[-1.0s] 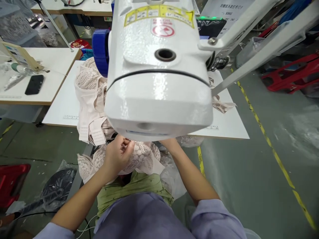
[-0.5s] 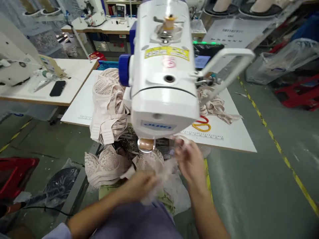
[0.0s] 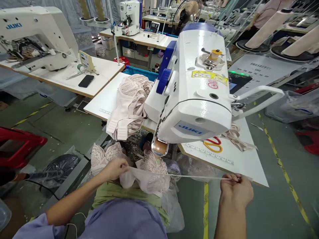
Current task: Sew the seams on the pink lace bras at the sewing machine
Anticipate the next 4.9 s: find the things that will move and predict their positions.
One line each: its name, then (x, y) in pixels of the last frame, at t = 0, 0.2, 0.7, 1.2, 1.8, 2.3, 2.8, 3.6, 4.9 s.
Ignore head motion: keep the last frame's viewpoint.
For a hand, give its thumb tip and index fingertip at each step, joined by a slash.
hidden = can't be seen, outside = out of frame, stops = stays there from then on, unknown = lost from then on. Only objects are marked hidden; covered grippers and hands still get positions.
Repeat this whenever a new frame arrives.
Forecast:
pink lace bra: (147, 175) (146, 170) (154, 169) (156, 173) (158, 169) (157, 170) (159, 166) (160, 171) (161, 160)
left hand: (129, 167)/(126, 169) (125, 149)/(125, 146) (151, 171)/(151, 170) (148, 167)/(150, 169) (147, 168)/(150, 170) (146, 170)/(144, 172) (152, 164)/(150, 167) (155, 166)/(155, 167) (150, 148)/(159, 147)

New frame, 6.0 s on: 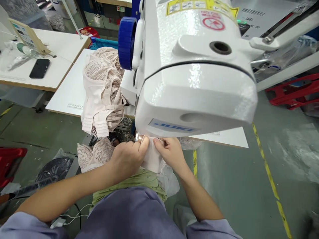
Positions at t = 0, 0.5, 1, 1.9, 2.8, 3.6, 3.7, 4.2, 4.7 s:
pink lace bra: (152, 155) (155, 154) (154, 153) (149, 153) (122, 168) (132, 168) (135, 167) (142, 167) (136, 170)
red and yellow scissors: (199, 124) (199, 124) (199, 124) (199, 124) (199, 124) (199, 124) (199, 124) (196, 119) (159, 179)
left hand: (139, 149)/(145, 140) (138, 147)/(143, 141) (134, 149)/(142, 141) (141, 149)/(138, 139) (108, 151)/(105, 154) (124, 157)/(127, 163) (125, 156)/(126, 164) (130, 157)/(129, 165) (127, 155)/(131, 161)
right hand: (156, 139)/(158, 147) (156, 136)/(154, 139) (156, 136)/(154, 137) (156, 138)/(154, 134) (120, 148)/(121, 145) (128, 159)/(125, 154) (129, 161)/(125, 158) (202, 121)/(197, 115) (163, 184)/(163, 171)

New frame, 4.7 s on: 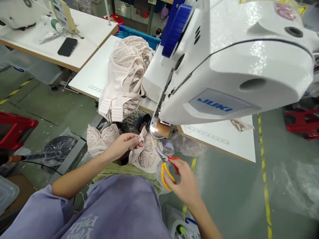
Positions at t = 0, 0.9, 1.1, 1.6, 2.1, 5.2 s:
pink lace bra: (146, 153) (142, 151) (142, 151) (144, 151) (147, 153) (165, 138)
red and yellow scissors: (166, 165) (150, 158) (150, 157) (157, 159) (203, 127) (217, 126)
left hand: (140, 138)/(142, 145) (141, 138)/(139, 145) (141, 139)/(139, 146) (140, 137)/(139, 144) (136, 134)/(140, 134) (158, 135)/(158, 134)
right hand: (167, 172)/(169, 161) (151, 166)/(152, 154) (149, 162)/(150, 150) (158, 163)/(157, 154) (201, 128)/(202, 127) unknown

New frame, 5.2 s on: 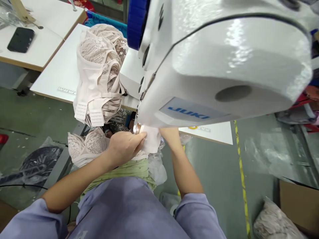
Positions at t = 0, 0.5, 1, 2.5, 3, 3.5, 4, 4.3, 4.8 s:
pink lace bra: (150, 141) (149, 143) (146, 152) (138, 170) (148, 171) (143, 165) (140, 166) (138, 172) (137, 170)
pink bra strap: hidden hidden hidden hidden hidden hidden (164, 124) (156, 137) (158, 147)
left hand: (142, 139)/(142, 137) (141, 139)/(143, 136) (141, 159)/(140, 144) (124, 188)/(120, 189) (154, 164)/(144, 168) (146, 159)/(137, 164) (139, 152)/(131, 158) (141, 155)/(135, 159) (139, 158)/(127, 164)

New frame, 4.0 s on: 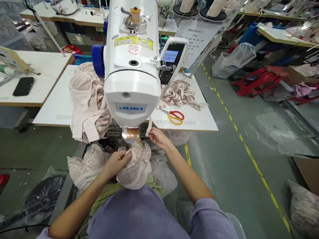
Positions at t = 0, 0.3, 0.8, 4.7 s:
pink lace bra: (135, 167) (132, 171) (132, 170) (138, 148)
pink bra strap: (150, 127) (143, 139) (146, 146) hidden
left hand: (132, 154)/(127, 162) (132, 155)/(129, 161) (131, 159)/(122, 167) (129, 142)/(133, 138)
right hand: (147, 132)/(149, 132) (140, 149)/(141, 147) (147, 147)/(146, 149) (137, 119)/(138, 121)

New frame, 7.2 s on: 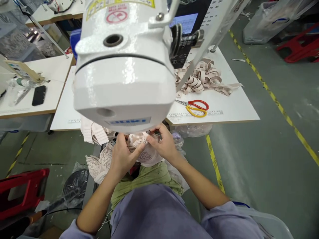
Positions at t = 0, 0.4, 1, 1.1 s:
pink lace bra: (145, 149) (147, 145) (159, 167) (158, 170)
pink bra strap: hidden hidden (153, 141) (152, 149)
left hand: (142, 144)/(130, 139) (144, 142)/(129, 136) (138, 159)/(137, 154) (137, 154)/(145, 157)
right hand: (147, 136)/(151, 132) (148, 137)/(152, 132) (157, 152)/(153, 151) (156, 158)/(153, 158)

